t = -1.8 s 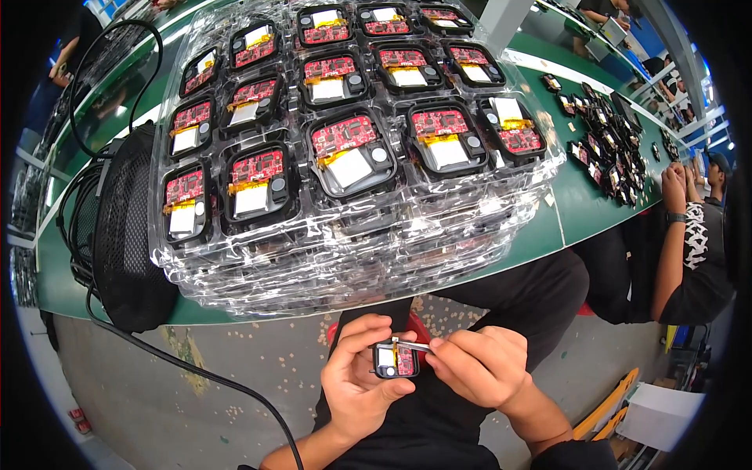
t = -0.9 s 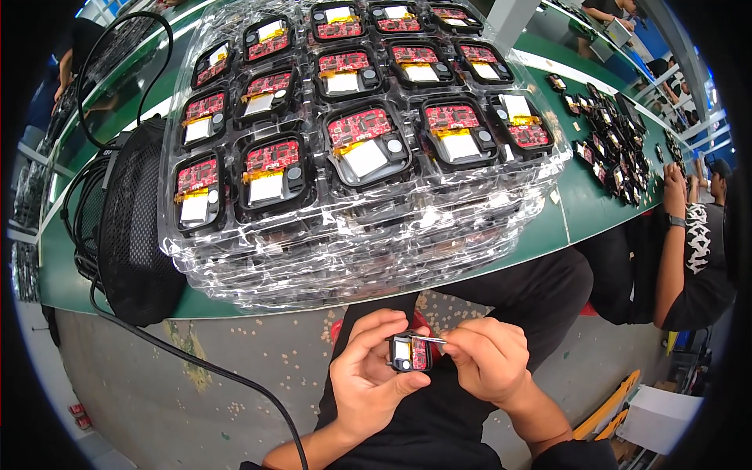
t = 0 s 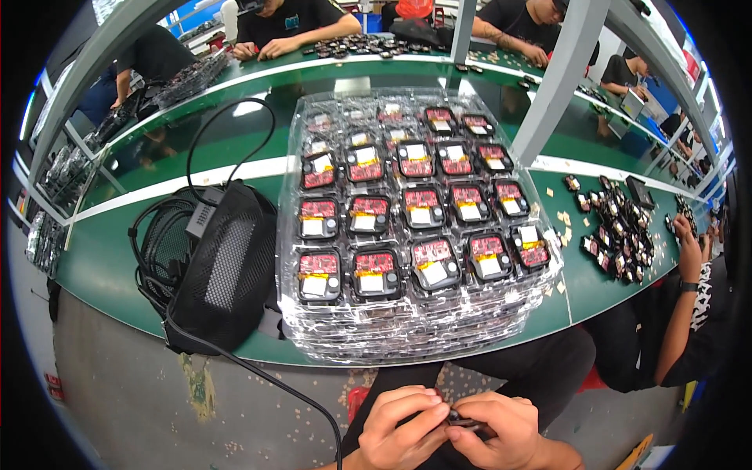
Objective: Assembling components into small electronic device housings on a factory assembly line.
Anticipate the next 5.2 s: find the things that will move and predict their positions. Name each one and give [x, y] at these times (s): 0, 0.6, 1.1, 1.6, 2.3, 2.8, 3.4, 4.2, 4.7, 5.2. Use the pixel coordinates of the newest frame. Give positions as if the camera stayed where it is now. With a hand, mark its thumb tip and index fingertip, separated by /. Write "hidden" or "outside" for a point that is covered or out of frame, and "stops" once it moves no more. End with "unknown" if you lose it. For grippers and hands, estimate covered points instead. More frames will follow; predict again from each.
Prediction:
metal tweezers: [468, 422] [400, 119] [426, 144] [506, 214] [568, 284] [530, 332] [453, 402] [445, 399] stops
black housing with red circuit board: [458, 418] hidden hidden [403, 123] stops
black housing with red circuit board: hidden hidden hidden hidden [570, 281] [478, 419] [422, 407] [429, 407] stops
left hand: [457, 426]/[444, 405] [484, 464]/[491, 449] [474, 441]/[483, 424] [466, 438]/[475, 422] [461, 423]/[469, 406] [467, 439]/[469, 388] [413, 424]/[417, 384] [419, 423]/[420, 386] [423, 426]/[423, 386] [422, 419]/[422, 384]
right hand: [443, 432]/[454, 412] [421, 127]/[415, 118] [468, 138]/[423, 133] [586, 184]/[583, 167] [559, 291]/[564, 265] [466, 445]/[491, 402] [456, 413]/[465, 397] [457, 404]/[458, 395] stops

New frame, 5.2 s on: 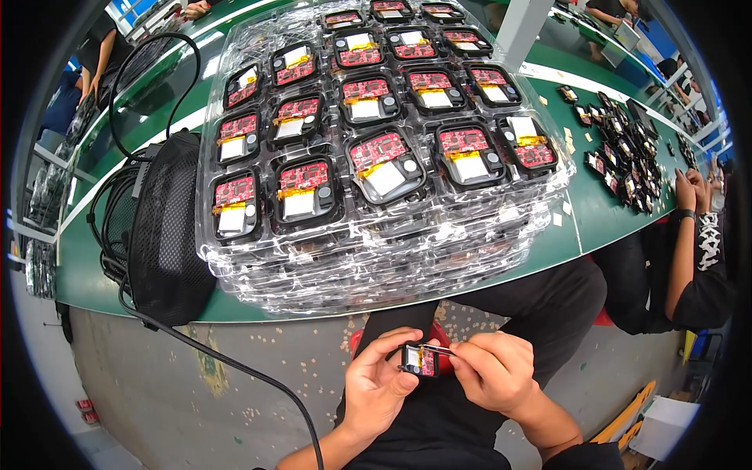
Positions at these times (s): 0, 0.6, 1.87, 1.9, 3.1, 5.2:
black housing with red circuit board: [421, 361] [420, 361] [415, 363] [415, 363] [416, 359] [291, 39]
left hand: [410, 380]/[410, 333] [412, 380]/[412, 335] [403, 381]/[405, 337] [403, 380]/[406, 337] [414, 374]/[410, 336] [458, 392]/[462, 369]
right hand: [452, 355]/[458, 349] [455, 355]/[458, 349] [446, 355]/[451, 348] [446, 356]/[452, 348] [449, 356]/[451, 349] [349, 40]/[324, 45]

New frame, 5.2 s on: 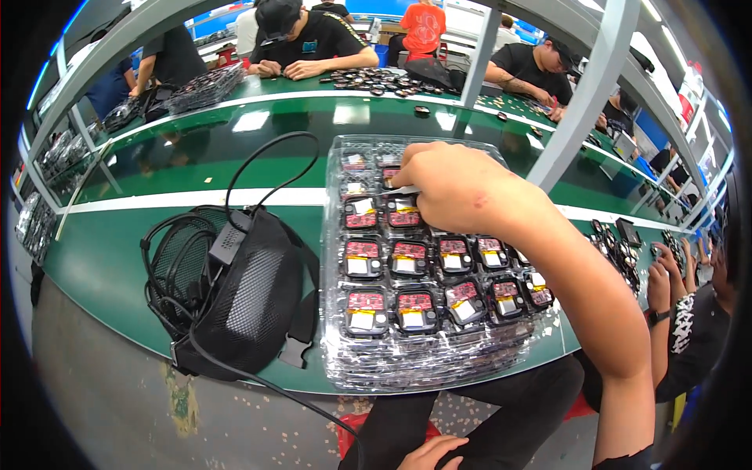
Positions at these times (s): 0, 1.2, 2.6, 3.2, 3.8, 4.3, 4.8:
metal tweezers: hidden [596, 299] hidden [439, 414] [438, 419] [430, 421] hidden
black housing with red circuit board: hidden [577, 293] [442, 423] [426, 423] [426, 426] [421, 429] [468, 432]
left hand: [459, 459]/[464, 441] [459, 441]/[463, 426] [434, 433]/[447, 404] [426, 437]/[418, 405] [425, 441]/[417, 408] [427, 445]/[412, 412] [459, 443]/[452, 429]
right hand: [433, 191]/[407, 183] [569, 311]/[584, 290] [449, 438]/[451, 416] [452, 418]/[454, 411] [449, 423]/[451, 415] [447, 426]/[440, 419] [454, 442]/[460, 427]

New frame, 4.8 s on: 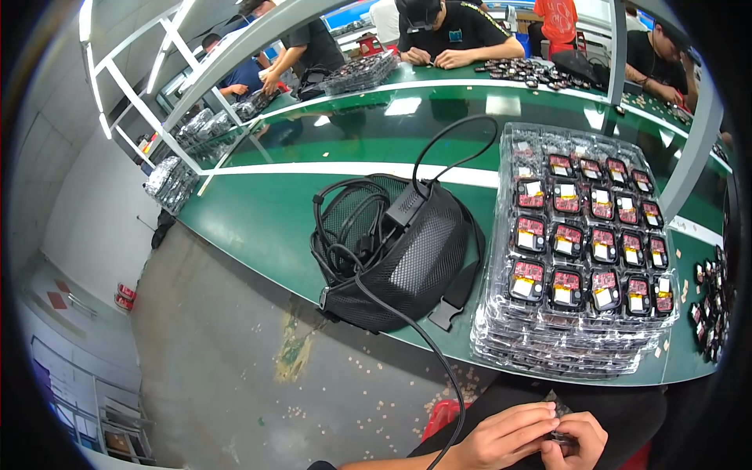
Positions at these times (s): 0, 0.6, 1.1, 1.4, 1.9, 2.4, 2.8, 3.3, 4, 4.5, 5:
metal tweezers: hidden hidden [618, 156] [576, 123] hidden hidden hidden hidden hidden hidden hidden
black housing with red circuit board: [559, 432] [562, 425] [564, 302] [551, 237] [526, 161] [527, 164] [528, 167] [525, 166] [525, 164] [532, 162] [532, 162]
left hand: [546, 442]/[550, 423] [535, 435]/[541, 419] [515, 403]/[508, 384] [509, 414]/[504, 394] [511, 423]/[506, 401] [529, 441]/[530, 420] [525, 438]/[528, 419] [522, 433]/[524, 414] [521, 432]/[524, 414] [512, 442]/[516, 431] [523, 442]/[529, 433]
right hand: [543, 440]/[555, 425] [561, 439]/[574, 426] [622, 166]/[622, 156] [585, 137]/[585, 129] [560, 178]/[539, 176] [561, 194]/[533, 182] [570, 200]/[537, 182] [576, 197]/[539, 173] [579, 198]/[543, 175] [706, 283]/[709, 266] [690, 324]/[700, 315]

